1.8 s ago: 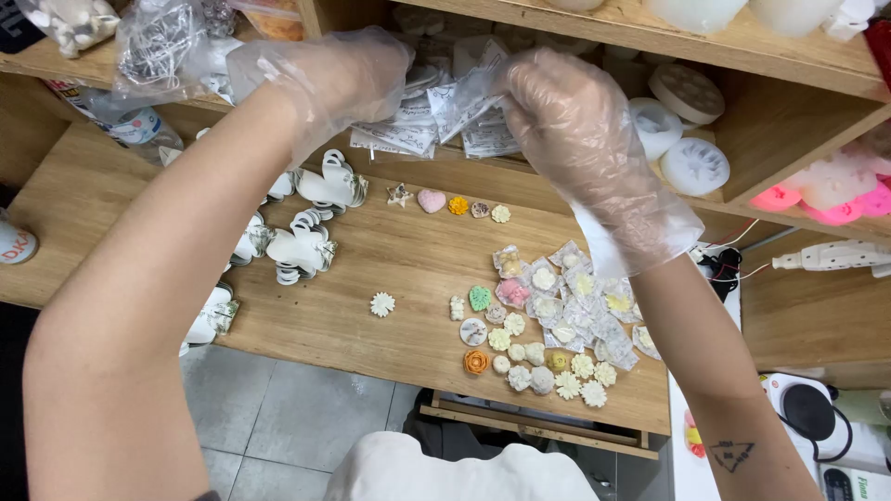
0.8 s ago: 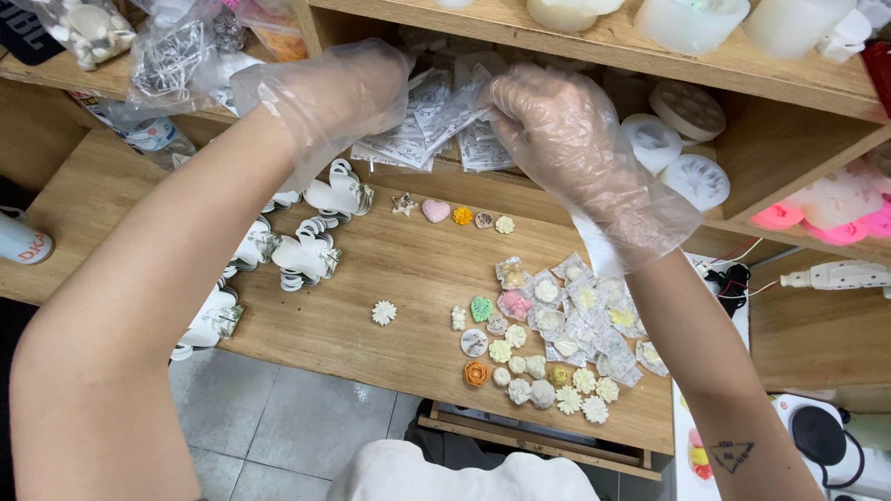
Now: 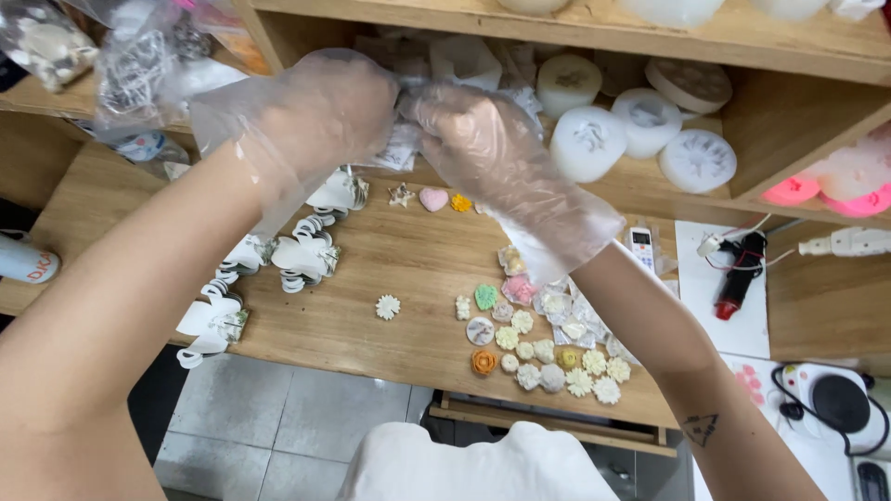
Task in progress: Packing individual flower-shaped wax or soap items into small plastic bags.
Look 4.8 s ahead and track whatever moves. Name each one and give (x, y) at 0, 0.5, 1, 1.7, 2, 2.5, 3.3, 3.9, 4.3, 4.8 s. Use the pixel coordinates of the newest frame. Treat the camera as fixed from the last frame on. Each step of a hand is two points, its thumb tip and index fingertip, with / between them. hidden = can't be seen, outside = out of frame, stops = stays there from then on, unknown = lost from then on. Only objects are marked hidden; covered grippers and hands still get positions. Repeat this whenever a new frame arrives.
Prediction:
clear printed plastic bag: hidden (649, 338) (630, 355) (626, 349) (623, 334) (597, 346) (586, 362) (600, 394) stops
blue and white wax flower: hidden hidden hidden (631, 348) (632, 332) (617, 343) (600, 361) (613, 385) (611, 394) (610, 393)
left hand: (367, 123)/(363, 117) (497, 265)/(481, 249) (557, 363)/(545, 362) (564, 376)/(555, 369) (597, 348)/(581, 329) (608, 349)/(609, 334) (613, 390)/(597, 358) (616, 382)/(604, 370) (613, 396)/(601, 386) (621, 397)/(609, 380)
right hand: (420, 133)/(415, 113) (726, 366)/(721, 362) (648, 369)/(638, 378) (638, 358)/(635, 357) (625, 353)/(630, 361) (648, 377)/(677, 358) (635, 379)/(639, 373) (659, 410)/(660, 376) (660, 415)/(662, 395) (660, 401)/(663, 394)

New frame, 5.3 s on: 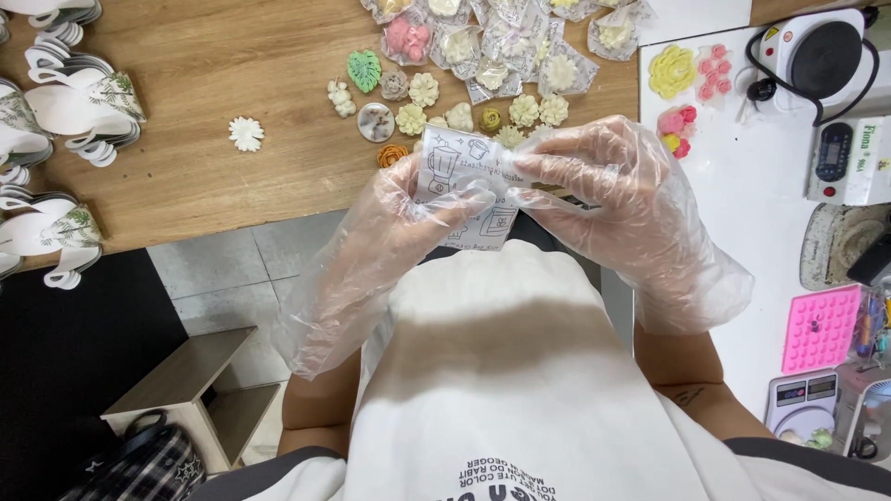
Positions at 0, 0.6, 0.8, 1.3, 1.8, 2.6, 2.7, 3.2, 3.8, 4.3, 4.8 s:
clear printed plastic bag: (468, 186) (474, 185) (475, 184) (490, 197) (495, 147) (470, 138) (480, 145) (443, 149) (364, 154) (464, 212) (476, 218)
blue and white wax flower: (466, 192) hidden hidden hidden (489, 151) (469, 131) (479, 141) (471, 152) (465, 174) (464, 158) (476, 157)
left hand: (482, 202)/(486, 168) (492, 225)/(489, 186) (485, 225)/(479, 186) (475, 228)/(492, 197) (408, 95)/(528, 83) (376, 164)/(405, 46) (385, 176)/(410, 61) (380, 184)/(394, 70) (287, 129)/(318, 91) (423, 149)/(449, 161) (460, 164)/(475, 155)
right hand: (520, 203)/(516, 163) (509, 198)/(498, 175) (508, 191)/(510, 177) (553, 137)/(565, 131) (511, 183)/(521, 172) (519, 182)/(502, 169) (518, 169)/(490, 150) (502, 167)/(477, 149) (495, 169)/(494, 138) (484, 180)/(485, 141) (486, 185)/(491, 139)

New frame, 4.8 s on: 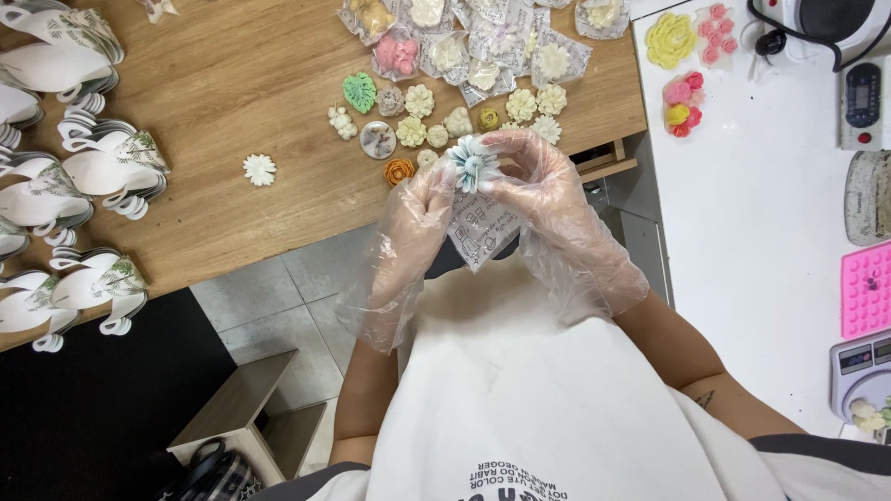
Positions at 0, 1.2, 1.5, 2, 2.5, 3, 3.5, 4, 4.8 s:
clear printed plastic bag: (479, 223) (483, 227) (482, 226) (475, 228) (470, 223) (460, 228) (459, 226) (449, 208) (372, 187)
blue and white wax flower: (471, 164) (478, 166) (480, 163) (468, 166) (470, 162) (465, 160) (464, 162) (444, 151) (340, 154)
left hand: (455, 172)/(471, 162) (458, 177)/(473, 162) (461, 182)/(473, 169) (449, 179)/(459, 180) (451, 181)/(458, 183) (441, 187)/(449, 180) (437, 187)/(442, 186) (411, 169)/(422, 171) (328, 167)/(342, 154)
right hand: (484, 190)/(484, 145) (482, 192)/(492, 148) (478, 190)/(490, 157) (461, 209)/(484, 143) (486, 155)/(481, 130) (460, 180)/(466, 134) (453, 175)/(462, 139) (446, 168)/(438, 129) (314, 178)/(301, 165)

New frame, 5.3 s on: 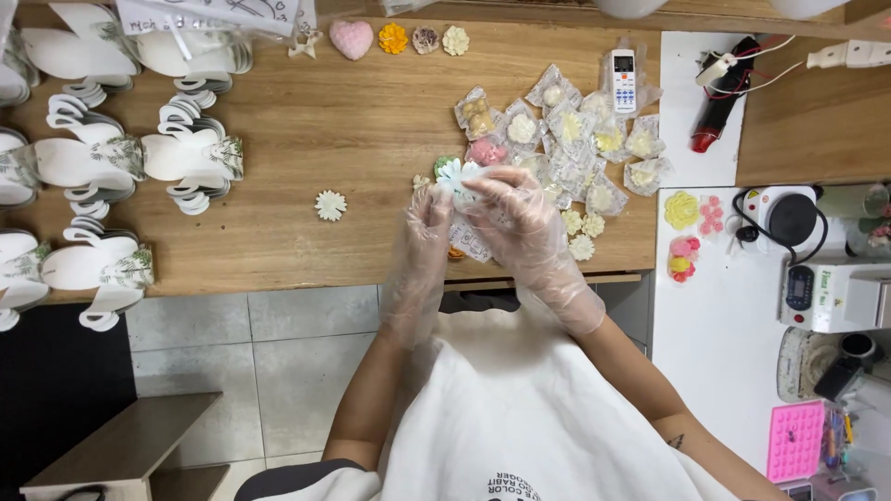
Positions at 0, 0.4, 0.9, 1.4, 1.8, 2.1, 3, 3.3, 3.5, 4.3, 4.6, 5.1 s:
clear printed plastic bag: (469, 235) (468, 249) (445, 241) (399, 228) (346, 234) (337, 271) (328, 252) (363, 198) (416, 194) (438, 199) (425, 223) (353, 227)
blue and white wax flower: (457, 180) (465, 199) (446, 199) (411, 143) (324, 93) (273, 79) (274, 64) stops
left hand: (446, 190)/(459, 193) (454, 207)/(458, 226) (428, 205)/(430, 218) (346, 214)/(368, 245) (337, 255)/(330, 269) (336, 298)/(329, 311) (325, 275)/(321, 291) (348, 221)/(340, 236) (398, 214)/(387, 226) (429, 223)/(413, 231) (415, 235)/(400, 243) (328, 238)/(314, 259)
right hand: (469, 213)/(473, 177) (475, 214)/(471, 196) (453, 209)/(451, 198) (404, 143)/(401, 132) (300, 81)/(300, 77) (248, 57)/(247, 51) (256, 64)/(260, 60) (386, 138)/(373, 157) (448, 148)/(434, 162) (462, 159)/(464, 160) (438, 178)/(441, 186) (378, 220)/(379, 221)

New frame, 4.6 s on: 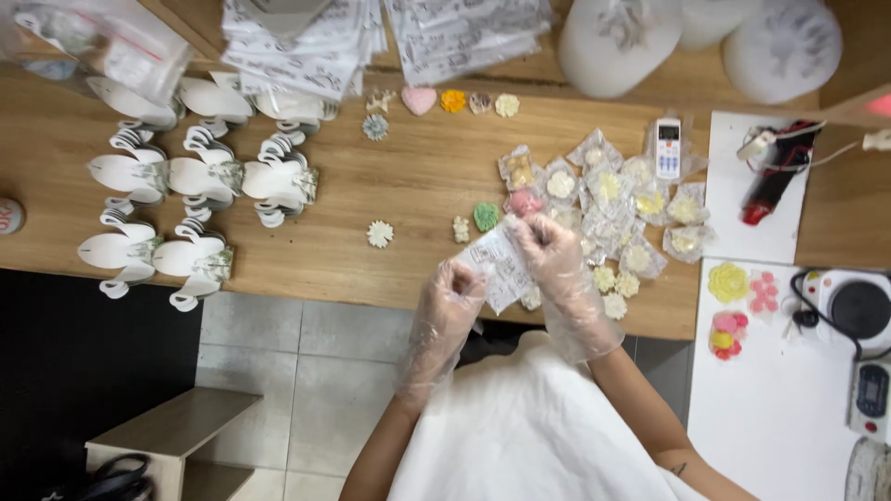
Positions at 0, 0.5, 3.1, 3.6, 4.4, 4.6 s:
clear printed plastic bag: (498, 267) (435, 263) hidden hidden hidden hidden
clear printed plastic bag: (596, 248) (596, 248) (596, 248) (596, 248) (596, 248) (605, 211)
left hand: (489, 278)/(474, 284) (413, 271)/(398, 289) (344, 59)/(330, 29) (559, 257)/(548, 259) (545, 285)/(537, 287) (556, 275)/(544, 269)
right hand: (515, 227)/(516, 235) (457, 260)/(457, 261) unknown

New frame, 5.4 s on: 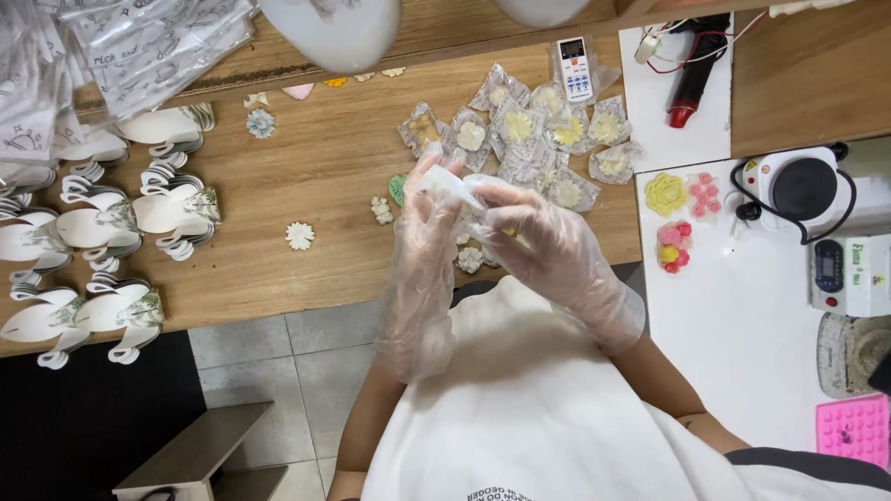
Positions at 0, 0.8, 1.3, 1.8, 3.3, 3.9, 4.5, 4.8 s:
clear printed plastic bag: (452, 191) (440, 236) (435, 230) (445, 235) (446, 212) (451, 236) (470, 208) (463, 204)
cream wax flower: (452, 191) (437, 233) (437, 232) (442, 240) (448, 219) (451, 228) (466, 210) (466, 209)
left hand: (453, 199)/(433, 155) (436, 235)/(435, 181) (459, 247)/(434, 183) (479, 260)/(479, 239) (447, 240)/(444, 214) (400, 202)/(485, 207) (421, 204)/(456, 179) (408, 187)/(447, 133)
right hand: (483, 235)/(491, 217) (485, 280)/(481, 261) (484, 261)/(491, 219) (484, 252)/(487, 219) (509, 225)/(515, 190) (489, 263)/(478, 245) (505, 242)/(490, 214) (519, 227)/(495, 215)

